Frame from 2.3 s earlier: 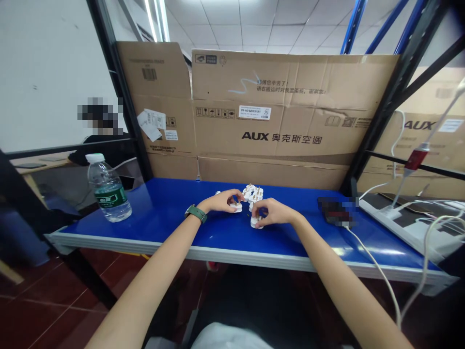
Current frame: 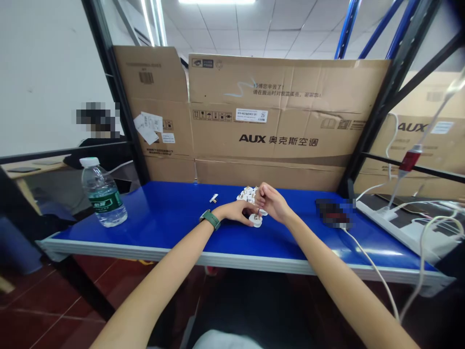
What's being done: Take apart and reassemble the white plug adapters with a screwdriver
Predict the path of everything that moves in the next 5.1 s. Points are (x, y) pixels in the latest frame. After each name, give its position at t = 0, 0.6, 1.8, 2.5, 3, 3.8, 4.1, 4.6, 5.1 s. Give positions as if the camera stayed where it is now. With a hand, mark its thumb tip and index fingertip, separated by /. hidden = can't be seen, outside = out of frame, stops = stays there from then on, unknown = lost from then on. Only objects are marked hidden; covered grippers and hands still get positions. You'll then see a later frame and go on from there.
small screwdriver: (259, 207) (258, 202) (257, 200) (257, 200) (257, 198) (255, 200) (255, 200) (256, 198) (262, 193)
left hand: (254, 227)/(263, 217) (254, 229)/(260, 218) (253, 228)/(258, 217) (253, 228)/(259, 218) (252, 228)/(257, 217) (251, 228)/(257, 217) (251, 228)/(257, 217) (251, 228)/(257, 217) (256, 218)/(257, 209)
right hand: (264, 186)/(263, 195) (261, 189)/(256, 191) (259, 193)/(253, 183) (258, 193)/(255, 185) (259, 192)/(259, 183) (257, 196)/(256, 188) (257, 195)/(258, 187) (260, 192)/(260, 185) (265, 186)/(269, 180)

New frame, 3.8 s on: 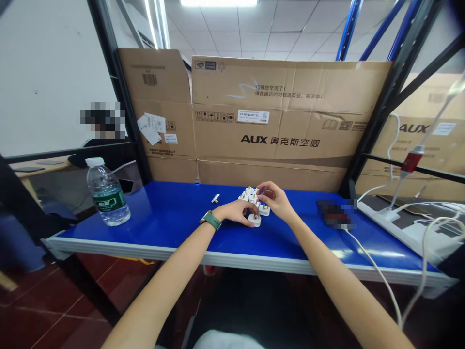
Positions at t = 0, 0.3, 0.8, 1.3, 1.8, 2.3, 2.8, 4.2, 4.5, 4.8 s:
white plug adapter: (254, 220) (254, 220) (254, 220) (256, 223) (256, 223) (256, 223) (256, 223) (255, 196) (258, 202) (258, 215)
small screwdriver: (257, 201) (257, 201) (259, 199) (265, 193) (268, 192) (274, 185) (265, 193) hidden hidden hidden
left hand: (253, 228)/(259, 217) (253, 228)/(260, 217) (254, 229)/(260, 218) (258, 218)/(260, 209) (246, 208)/(247, 208) (253, 210)/(252, 207) (258, 219)/(259, 213) (254, 202)/(253, 190) (242, 197)/(241, 196) (235, 198)/(236, 198)
right hand: (259, 197)/(259, 189) (260, 195)/(260, 188) (262, 192)/(262, 186) (268, 187)/(271, 181) (270, 185)/(273, 178) (273, 187)/(271, 178) (268, 196)/(262, 192) (258, 200)/(253, 189) (254, 206)/(256, 201) (253, 222)/(256, 215)

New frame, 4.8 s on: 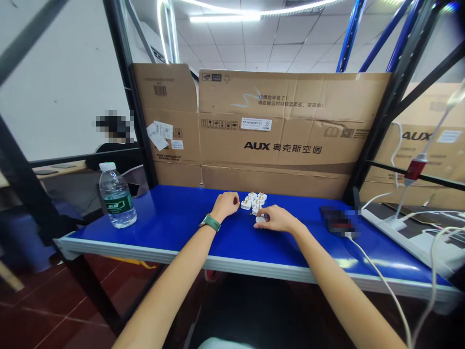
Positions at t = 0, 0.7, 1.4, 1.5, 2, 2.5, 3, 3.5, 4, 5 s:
white plug adapter: (266, 216) (266, 216) (266, 216) (266, 216) (255, 215) (253, 223) stops
small screwdriver: hidden hidden hidden hidden hidden (270, 203) (260, 210) stops
white adapter pin plate: (235, 201) (227, 202) (218, 203) stops
left hand: (238, 202)/(239, 203) (233, 196)/(227, 197) (237, 199)/(234, 197) (240, 201)/(239, 199) (246, 198)/(246, 203) (253, 234)/(257, 222) stops
right hand: (255, 227)/(258, 220) (265, 224)/(260, 219) (267, 211)/(271, 210) (268, 213)/(270, 211) (257, 216)/(258, 211) (274, 191)/(270, 195) (264, 203)/(263, 203) (265, 203)/(260, 203) (261, 199)/(259, 196) (263, 201)/(261, 196)

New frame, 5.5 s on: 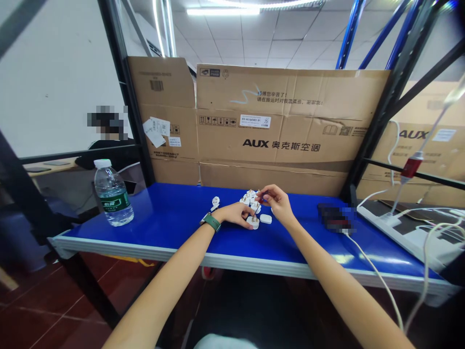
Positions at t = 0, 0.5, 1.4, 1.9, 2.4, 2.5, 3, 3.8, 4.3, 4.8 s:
small screwdriver: (257, 207) (257, 207) (257, 207) (258, 202) (259, 204) (259, 203) (258, 203) (258, 203) (260, 203) (265, 198)
right hand: (263, 196)/(262, 194) (262, 198)/(259, 196) (260, 199)/(255, 193) (263, 196)/(257, 186) (264, 194)/(258, 188) (265, 195)/(257, 187) (262, 196)/(256, 187) (263, 196)/(260, 189) (264, 194)/(263, 191) (270, 188)/(272, 187)

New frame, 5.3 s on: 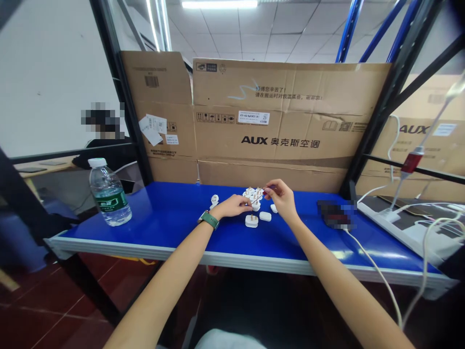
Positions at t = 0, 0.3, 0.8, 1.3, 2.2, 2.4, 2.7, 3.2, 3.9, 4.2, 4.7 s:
white plug adapter: (251, 221) (251, 221) (251, 221) (251, 211) (253, 202) (253, 200) (256, 196) (265, 200) (265, 207) stops
small screwdriver: (264, 195) (266, 197) (278, 187) hidden hidden hidden hidden hidden hidden hidden hidden
white adapter pin plate: hidden hidden hidden hidden hidden hidden (247, 199) (232, 195) hidden hidden hidden
left hand: (254, 209)/(250, 211) (246, 209)/(246, 208) (254, 211)/(252, 209) (254, 218)/(253, 209) (256, 211)/(256, 196) (256, 208)/(256, 195) (253, 207)/(253, 197) (235, 196)/(235, 193) (236, 202)/(237, 194) (240, 204)/(245, 198) (242, 198)/(241, 192)
right hand: (266, 189)/(268, 187) (271, 185)/(269, 184) (278, 183)/(274, 182) (266, 198)/(264, 196) (256, 207)/(252, 198) (255, 206)/(254, 194) (258, 202)/(256, 192) (264, 203)/(267, 198) (265, 205)/(264, 201) (265, 200)/(263, 199) (266, 192)/(263, 194)

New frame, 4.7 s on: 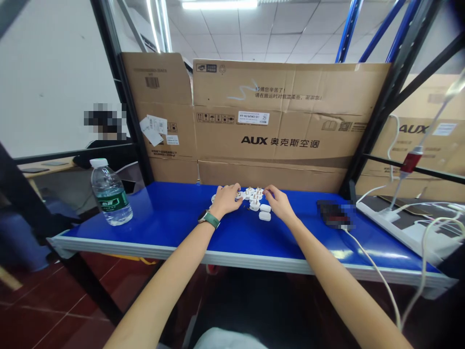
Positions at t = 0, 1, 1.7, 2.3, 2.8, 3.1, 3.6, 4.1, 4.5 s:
white plug adapter: (240, 197) (251, 222) (250, 221) (250, 221) (253, 221) stops
small screwdriver: hidden (263, 198) (254, 202) (254, 204) (255, 202) stops
left hand: (242, 198)/(241, 192) (242, 219)/(257, 215) (248, 229)/(256, 219) (249, 229)/(255, 219) (252, 231)/(254, 220) (255, 233)/(253, 220) (256, 232)/(254, 219) (256, 232)/(255, 219) (255, 231)/(258, 220)
right hand: (266, 191)/(263, 194) (266, 187)/(265, 190) (259, 195)/(251, 190) (254, 198)/(251, 186) (258, 197)/(254, 187) (255, 197)/(253, 191) (256, 198)/(252, 190) (259, 195)/(253, 192) (260, 196)/(254, 190)

